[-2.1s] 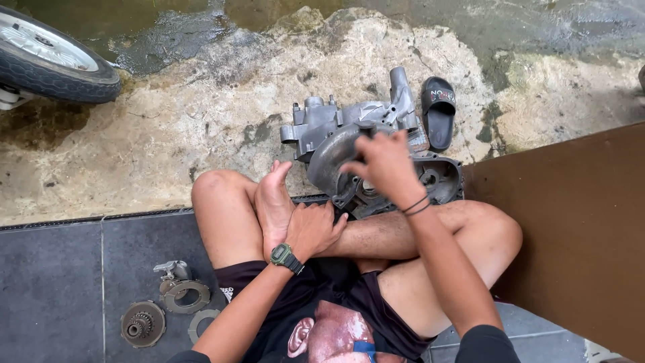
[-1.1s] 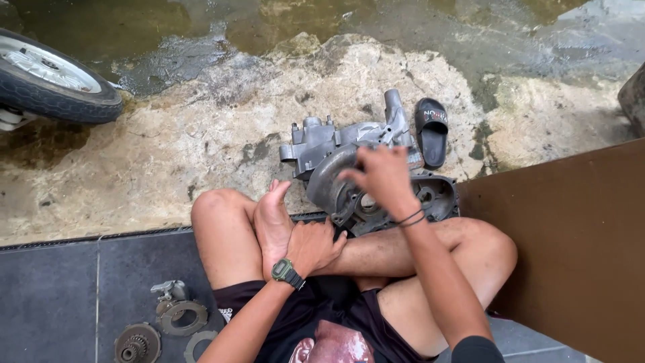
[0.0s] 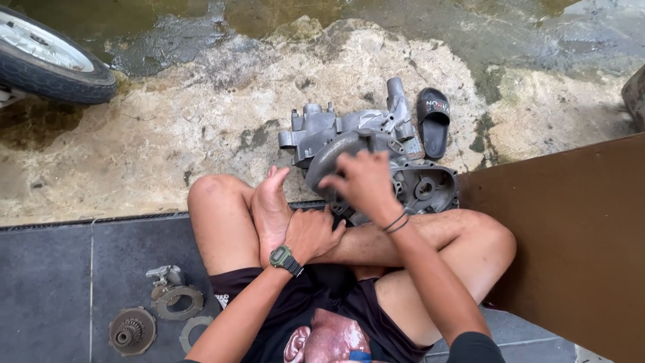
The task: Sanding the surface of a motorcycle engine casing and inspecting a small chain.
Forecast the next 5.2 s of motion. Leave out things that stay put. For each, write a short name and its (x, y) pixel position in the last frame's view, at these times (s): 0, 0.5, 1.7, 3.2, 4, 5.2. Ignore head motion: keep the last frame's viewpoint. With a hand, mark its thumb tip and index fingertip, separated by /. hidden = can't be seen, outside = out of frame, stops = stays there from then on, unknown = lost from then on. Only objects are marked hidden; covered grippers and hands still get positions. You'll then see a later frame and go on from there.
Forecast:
small wire brush with black handle: hidden hidden hidden (360, 160) (337, 189) (325, 186)
right hand: (322, 184)/(343, 173) (342, 152)/(368, 147) (346, 159)/(373, 153) (355, 175)/(374, 159) (342, 192)/(358, 173) (325, 190)/(347, 177)

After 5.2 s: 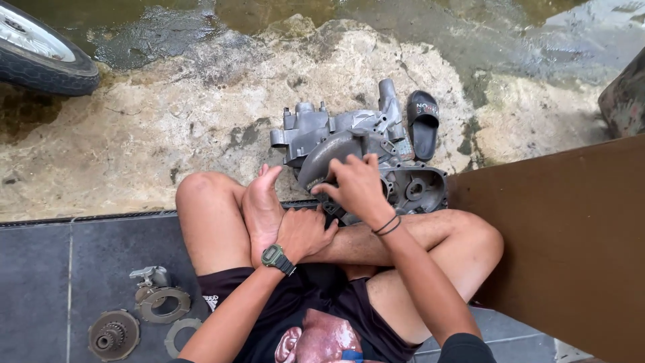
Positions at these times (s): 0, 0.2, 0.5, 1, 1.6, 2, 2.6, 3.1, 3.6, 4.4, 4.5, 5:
small wire brush with black handle: (315, 184) (346, 152) (342, 155) (345, 146) (327, 170) (334, 160) (332, 166) (314, 182) (351, 142) (347, 147) (354, 142) (319, 178)
right hand: (316, 187)/(338, 175) (334, 163)/(360, 153) (326, 170)/(353, 161) (332, 159)/(360, 152) (318, 179)/(342, 170) (323, 169)/(347, 163) (322, 174)/(345, 168) (312, 180)/(336, 178) (336, 152)/(359, 155) (332, 158)/(358, 160) (338, 150)/(364, 155) (314, 178)/(339, 177)

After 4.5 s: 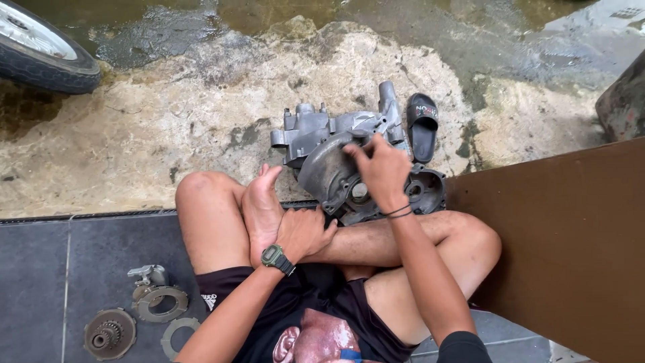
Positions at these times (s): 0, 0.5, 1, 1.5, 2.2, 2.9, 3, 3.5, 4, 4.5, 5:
small wire brush with black handle: (354, 144) (318, 180) (322, 178) (342, 157) (332, 167) (340, 159) (338, 161) (342, 162) (346, 159) (341, 177) (338, 188)
left hand: (335, 223)/(315, 219) (334, 224)/(315, 220) (335, 225)/(316, 221) (337, 223)/(318, 218) (336, 224)/(317, 219) (339, 225)/(320, 217) (339, 224)/(320, 215) (340, 228)/(325, 215) (339, 227)/(333, 211) (312, 181)/(306, 179) (315, 157)/(324, 167)
right hand: (338, 152)/(363, 157) (314, 179)/(338, 179) (320, 183)/(342, 180) (336, 172)/(357, 163) (328, 179)/(350, 169) (343, 166)/(354, 162) (342, 166)/(352, 168) (341, 169)/(348, 177) (342, 166)/(349, 171) (338, 184)/(347, 191) (335, 192)/(344, 199)

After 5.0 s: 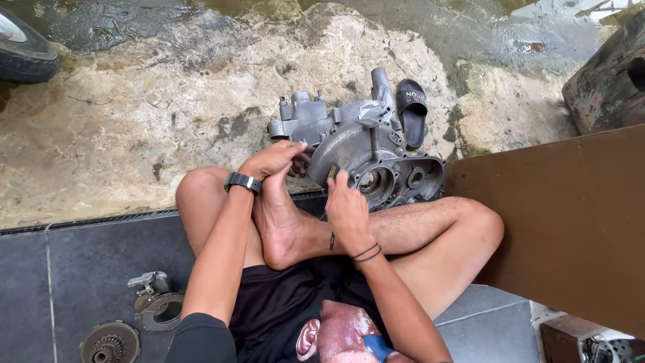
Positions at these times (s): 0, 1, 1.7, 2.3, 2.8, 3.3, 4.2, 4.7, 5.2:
small wire brush with black handle: (334, 174) (346, 151) (334, 172) (338, 163) (347, 139) (348, 132) (344, 137) (349, 137) (350, 147)
left hand: (306, 143)/(313, 153) (314, 154)/(320, 152) (313, 148)/(318, 152) (313, 148)/(320, 152) (315, 147)/(320, 152) (313, 146)/(320, 147) (315, 147)/(321, 148) (315, 150)/(322, 150) (315, 152)/(322, 153)
right hand: (331, 179)/(340, 185) (342, 158)/(350, 165) (334, 174)/(344, 177) (334, 165)/(345, 172) (341, 152)/(350, 154) (343, 139)/(352, 146) (341, 142)/(348, 151) (344, 148)/(351, 156) (345, 157)/(353, 164)

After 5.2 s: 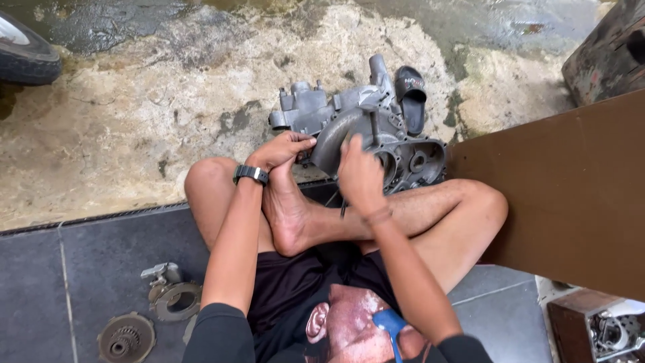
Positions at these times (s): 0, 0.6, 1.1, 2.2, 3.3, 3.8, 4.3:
small wire brush with black handle: (349, 138) (339, 159) (344, 141) (375, 117) (353, 145) (353, 139) (336, 165)
right hand: (344, 148)/(352, 154) (335, 162)/(345, 169) (340, 148)/(347, 157) (368, 126)/(377, 133) (344, 151)/(352, 152) (352, 144)/(358, 146) (333, 166)/(341, 171)

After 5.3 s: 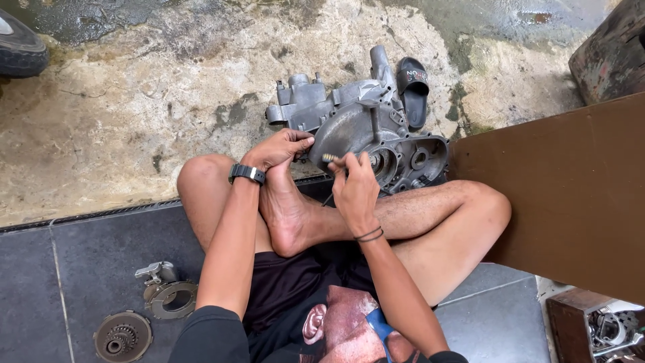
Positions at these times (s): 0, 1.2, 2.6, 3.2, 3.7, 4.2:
small wire brush with black handle: (332, 159) (357, 129) (344, 128) (336, 145) (346, 122) (350, 126)
right hand: (331, 161)/(340, 167) (353, 134)/(362, 133) (341, 131)/(349, 137) (335, 147)/(340, 152) (340, 129)/(347, 134) (352, 128)/(354, 128)

